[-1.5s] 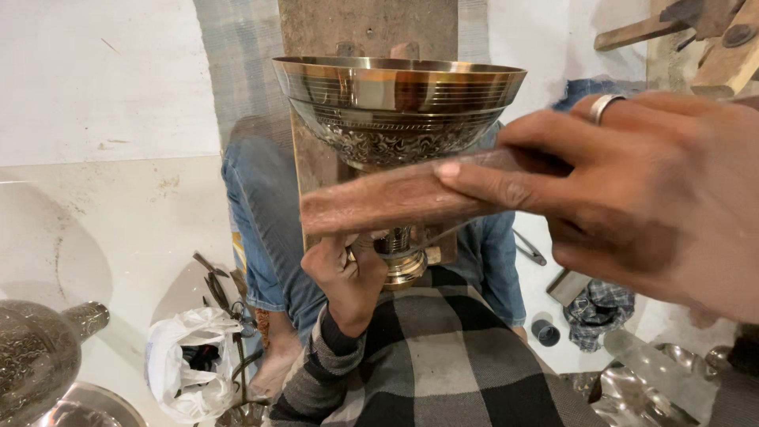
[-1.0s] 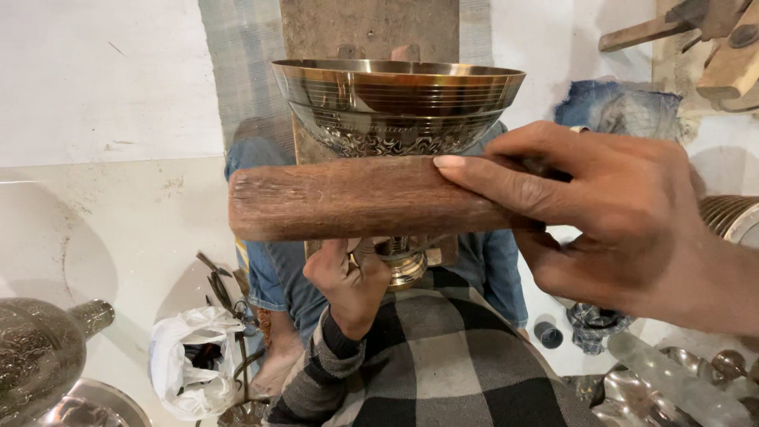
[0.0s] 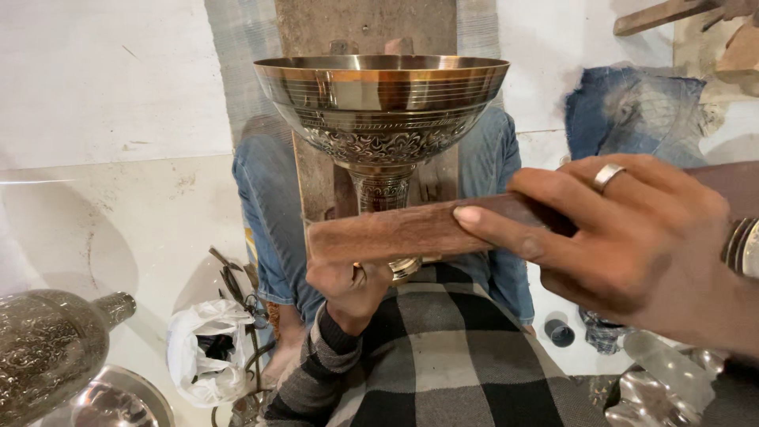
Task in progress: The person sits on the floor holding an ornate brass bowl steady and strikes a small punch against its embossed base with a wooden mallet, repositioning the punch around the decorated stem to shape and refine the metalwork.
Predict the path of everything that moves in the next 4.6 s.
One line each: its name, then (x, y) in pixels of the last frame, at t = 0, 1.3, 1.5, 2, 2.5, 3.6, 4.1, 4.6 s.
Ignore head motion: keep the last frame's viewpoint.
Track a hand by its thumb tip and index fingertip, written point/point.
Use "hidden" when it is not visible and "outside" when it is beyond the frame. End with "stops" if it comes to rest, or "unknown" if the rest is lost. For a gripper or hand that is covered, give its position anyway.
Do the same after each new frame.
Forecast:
wooden mallet stick: (510, 222) (504, 197) (471, 192) (436, 219) (541, 52) (502, 243) (504, 219) (475, 205)
small dark metal punch: hidden (363, 225) (364, 227) (342, 233) (322, 239) (280, 233) (342, 198) (344, 191)
ornate brass pedestal bowl: (382, 136) (382, 136) (382, 136) (382, 136) (398, 137) (405, 124) (386, 134) (386, 134)
left hand: (367, 243)/(367, 225) (363, 224)/(364, 203) (358, 233)/(358, 214) (368, 243)/(356, 230) (347, 239)/(326, 222) (300, 247)/(280, 215) (349, 213)/(345, 193) (346, 208)/(334, 169)
right hand: (532, 228)/(478, 205) (519, 241)/(532, 186) (508, 227)/(502, 170) (467, 205)/(411, 191) (490, 104)/(478, 45) (442, 231)/(459, 214) (455, 251)/(463, 233) (463, 248)/(481, 202)

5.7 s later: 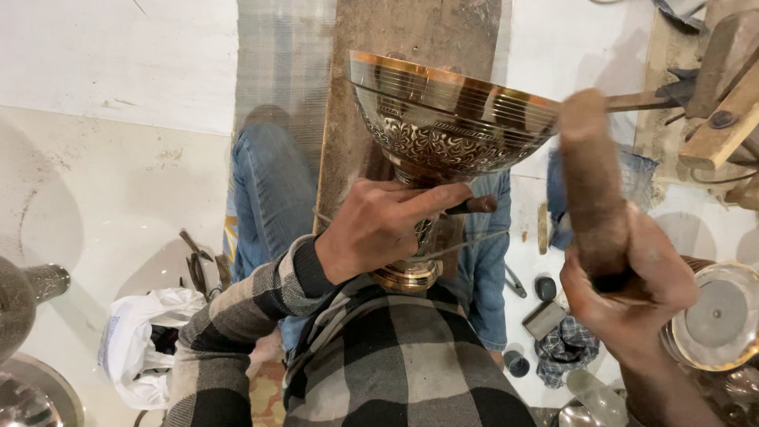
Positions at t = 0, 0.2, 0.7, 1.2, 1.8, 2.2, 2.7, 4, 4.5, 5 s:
wooden mallet stick: (599, 208) (544, 220) (536, 208) (554, 141) (479, 126) (496, 172) (549, 172) (547, 254) (550, 245) (531, 189)
small dark metal punch: (463, 206) (455, 207) (429, 188) (416, 178) (398, 179) (365, 182) (453, 192) (503, 210) (409, 181) (407, 191)
left hand: (413, 207)/(466, 182) (410, 213)/(461, 185) (387, 211)/(424, 165) (388, 210)/(404, 160) (391, 190)/(391, 158) (382, 188)/(366, 161) (404, 211)/(441, 172) (442, 222)/(501, 190) (409, 188)/(417, 158) (403, 189)/(411, 172)
right hand: (570, 257)/(589, 217) (564, 264)/(585, 224) (540, 263)/(563, 202) (582, 216)/(568, 116) (549, 200)/(486, 118) (563, 226)/(524, 141) (537, 223)/(570, 176) (542, 293)/(568, 260) (516, 288)/(550, 251) (587, 232)/(550, 162)

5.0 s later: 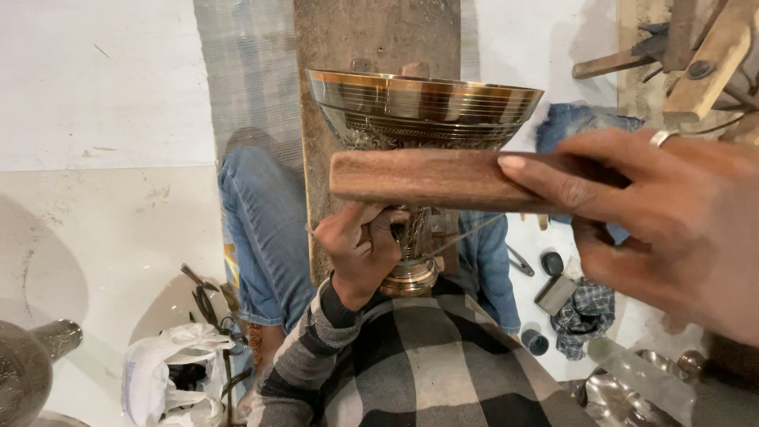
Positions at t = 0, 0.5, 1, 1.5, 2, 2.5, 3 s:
wooden mallet stick: (510, 183) (477, 169) (506, 181) (590, 196) (529, 246) (508, 190) (458, 159)
small dark metal punch: (390, 200) (391, 209) (425, 205) (461, 200) (463, 217) (383, 196) (388, 203)
left hand: (387, 199)/(391, 181) (382, 205)/(384, 192) (389, 210)/(401, 193) (412, 244)/(447, 188) (414, 229)/(462, 189) (384, 198)/(380, 178) (376, 214)/(372, 183)
right hand: (573, 217)/(523, 156) (565, 222)/(494, 162) (584, 231)/(520, 161) (581, 249)/(599, 190) (529, 290)/(555, 250) (532, 238)/(548, 183) (536, 192)/(463, 129)

